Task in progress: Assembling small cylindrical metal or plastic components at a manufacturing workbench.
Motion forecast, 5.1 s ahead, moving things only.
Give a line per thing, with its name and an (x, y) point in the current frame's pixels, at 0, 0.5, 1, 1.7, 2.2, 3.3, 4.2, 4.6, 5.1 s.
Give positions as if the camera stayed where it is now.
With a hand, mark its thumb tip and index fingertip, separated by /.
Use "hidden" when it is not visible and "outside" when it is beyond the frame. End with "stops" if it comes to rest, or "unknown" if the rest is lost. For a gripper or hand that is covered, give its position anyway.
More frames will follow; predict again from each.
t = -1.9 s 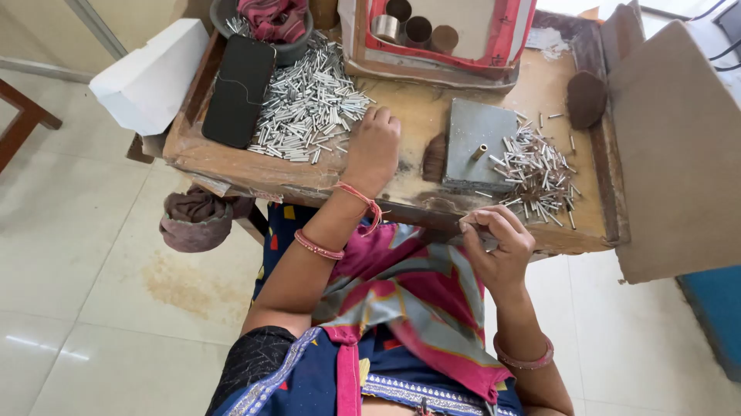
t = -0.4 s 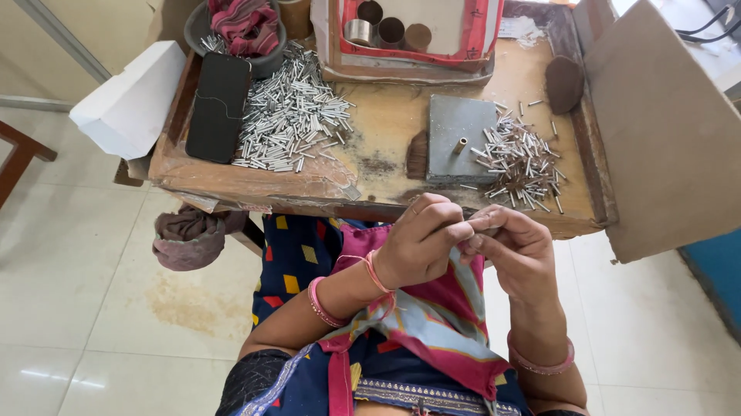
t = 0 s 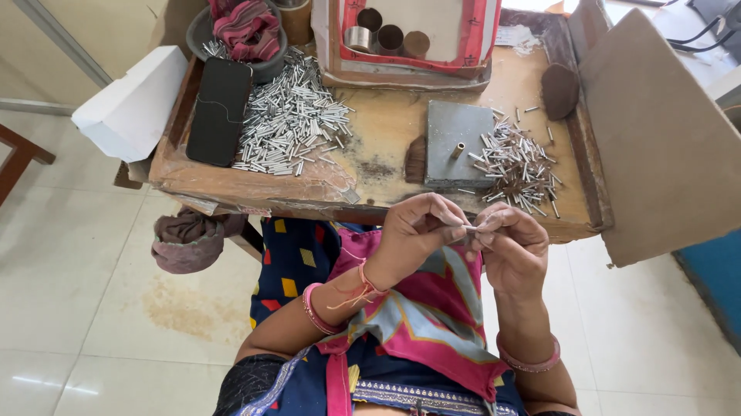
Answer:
left hand: (461, 231)/(452, 225) (459, 231)/(452, 224) (460, 232)/(454, 225) (464, 234)/(457, 233) (466, 236)/(458, 236) (468, 236)/(455, 241) (460, 230)/(447, 236) (456, 224)/(445, 233) (428, 142)/(422, 131)
right hand: (490, 234)/(489, 228) (474, 229)/(479, 225) (482, 234)/(481, 222) (477, 236)/(482, 224) (478, 238)/(489, 228) (475, 241)/(484, 232) (466, 223)/(466, 215) (459, 229)/(463, 212) (521, 154)/(528, 143)

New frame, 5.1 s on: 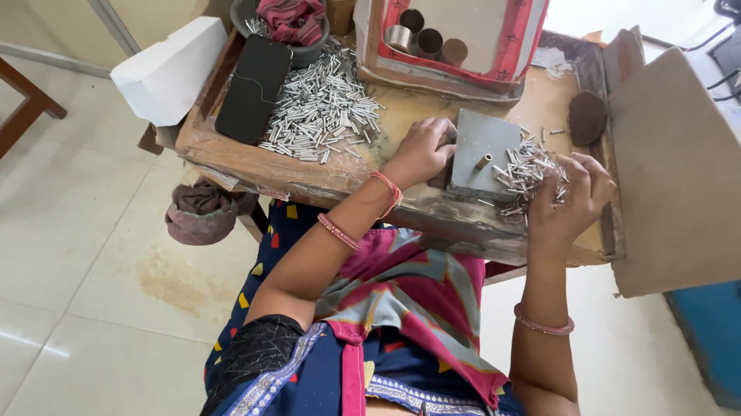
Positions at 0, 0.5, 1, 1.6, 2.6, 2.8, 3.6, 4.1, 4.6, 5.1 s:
left hand: (455, 148)/(450, 136) (458, 126)/(450, 131) (429, 114)/(450, 127) (437, 180)/(439, 171) (430, 179)/(436, 142) (432, 182)/(450, 166) (468, 204)/(469, 197) (446, 191)/(451, 185) (438, 184)/(435, 180) (441, 205)/(434, 203)
right hand: (549, 171)/(558, 161) (456, 191)/(456, 182) (448, 180)/(449, 172) (449, 180)/(450, 175) (448, 220)/(449, 213) (450, 216)/(454, 210) (456, 243)/(459, 229) (490, 215)/(497, 207) (442, 204)/(445, 184) (461, 214)/(464, 210)

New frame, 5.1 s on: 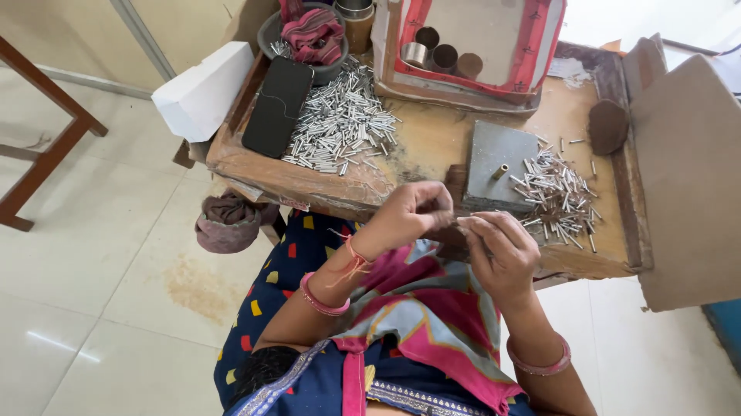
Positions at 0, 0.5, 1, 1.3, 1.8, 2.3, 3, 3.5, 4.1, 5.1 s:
left hand: (450, 218)/(443, 216) (391, 178)/(395, 164) (474, 222)/(479, 212) (481, 237)/(489, 224) (485, 250)/(491, 233) (483, 236)/(471, 229) (484, 242)/(472, 233) (488, 244)/(480, 238) stops
right hand: (468, 226)/(470, 222) (468, 223)/(471, 218) (497, 226)/(493, 220) (501, 230)/(493, 229) (500, 251)/(495, 233) (514, 245)/(514, 239) (503, 242)/(507, 240) (501, 243)/(504, 235) (505, 251)/(519, 231) (507, 252)/(531, 234)

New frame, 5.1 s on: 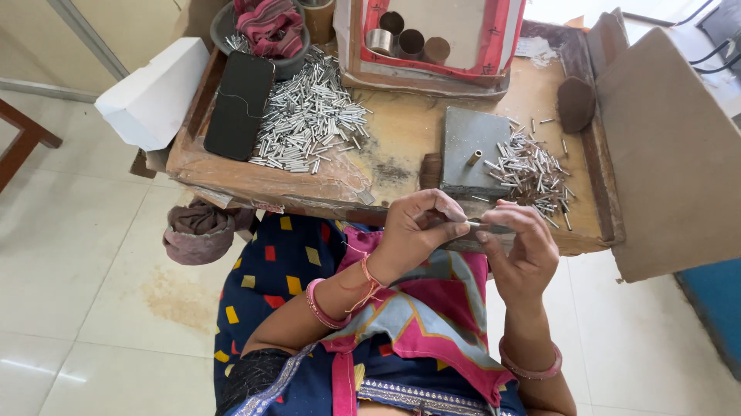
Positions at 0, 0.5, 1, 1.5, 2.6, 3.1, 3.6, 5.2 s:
left hand: (464, 229)/(456, 221) (467, 226)/(459, 228) (471, 235)/(462, 231) (474, 232)/(461, 235) (428, 144)/(427, 135) (444, 124)/(442, 128) (428, 130)/(430, 133) (439, 194)/(441, 190)
right hand: (481, 234)/(503, 214) (479, 231)/(488, 224) (480, 235)/(488, 227) (479, 235)/(486, 227) (504, 166)/(521, 161) (426, 187)/(427, 177) (427, 168)/(426, 158) (440, 234)/(439, 224)

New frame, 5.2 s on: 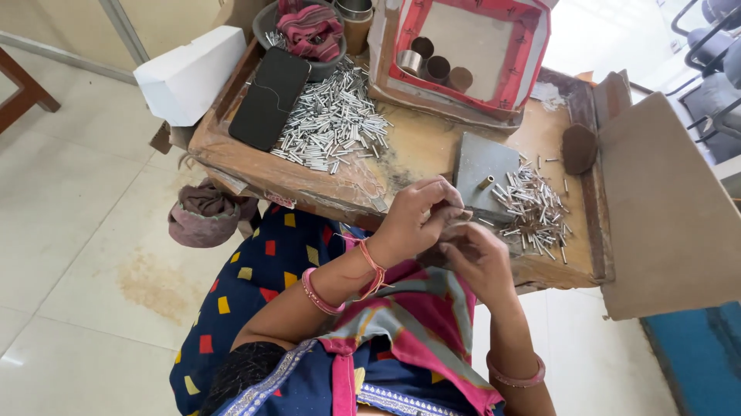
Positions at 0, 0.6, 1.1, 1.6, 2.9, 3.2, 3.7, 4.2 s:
left hand: (450, 209)/(453, 205) (475, 248)/(460, 203) unknown
right hand: (443, 249)/(444, 238) (475, 222)/(473, 214) (467, 216)/(465, 214) (471, 216)/(469, 215) (478, 225)/(473, 224) (475, 229)/(470, 230) (480, 253)/(478, 239) (493, 252)/(494, 246)

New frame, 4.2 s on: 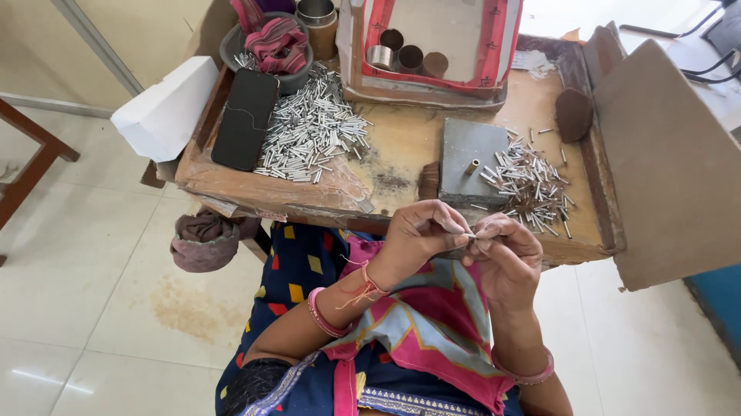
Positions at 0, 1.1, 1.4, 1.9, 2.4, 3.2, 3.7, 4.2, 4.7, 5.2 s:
small silver tube: (471, 236) (473, 243) (477, 243) (478, 243) (480, 250) (482, 242) (477, 245) (471, 247) hidden hidden
left hand: (463, 238)/(454, 232) (463, 242)/(458, 240) (465, 240)/(458, 245) (468, 246)/(460, 241) (470, 246)/(460, 249) (480, 245)/(470, 260) (469, 240)/(469, 235) (462, 250)/(458, 245) (472, 256)/(472, 253) (461, 249)/(459, 243)
right hand: (488, 240)/(488, 234) (482, 248)/(485, 236) (474, 257)/(497, 223) (479, 252)/(497, 230) (481, 257)/(495, 243) (481, 252)/(489, 243) (473, 248)/(499, 220) (479, 250)/(487, 241) (483, 252)/(486, 251) (480, 253)/(490, 234)

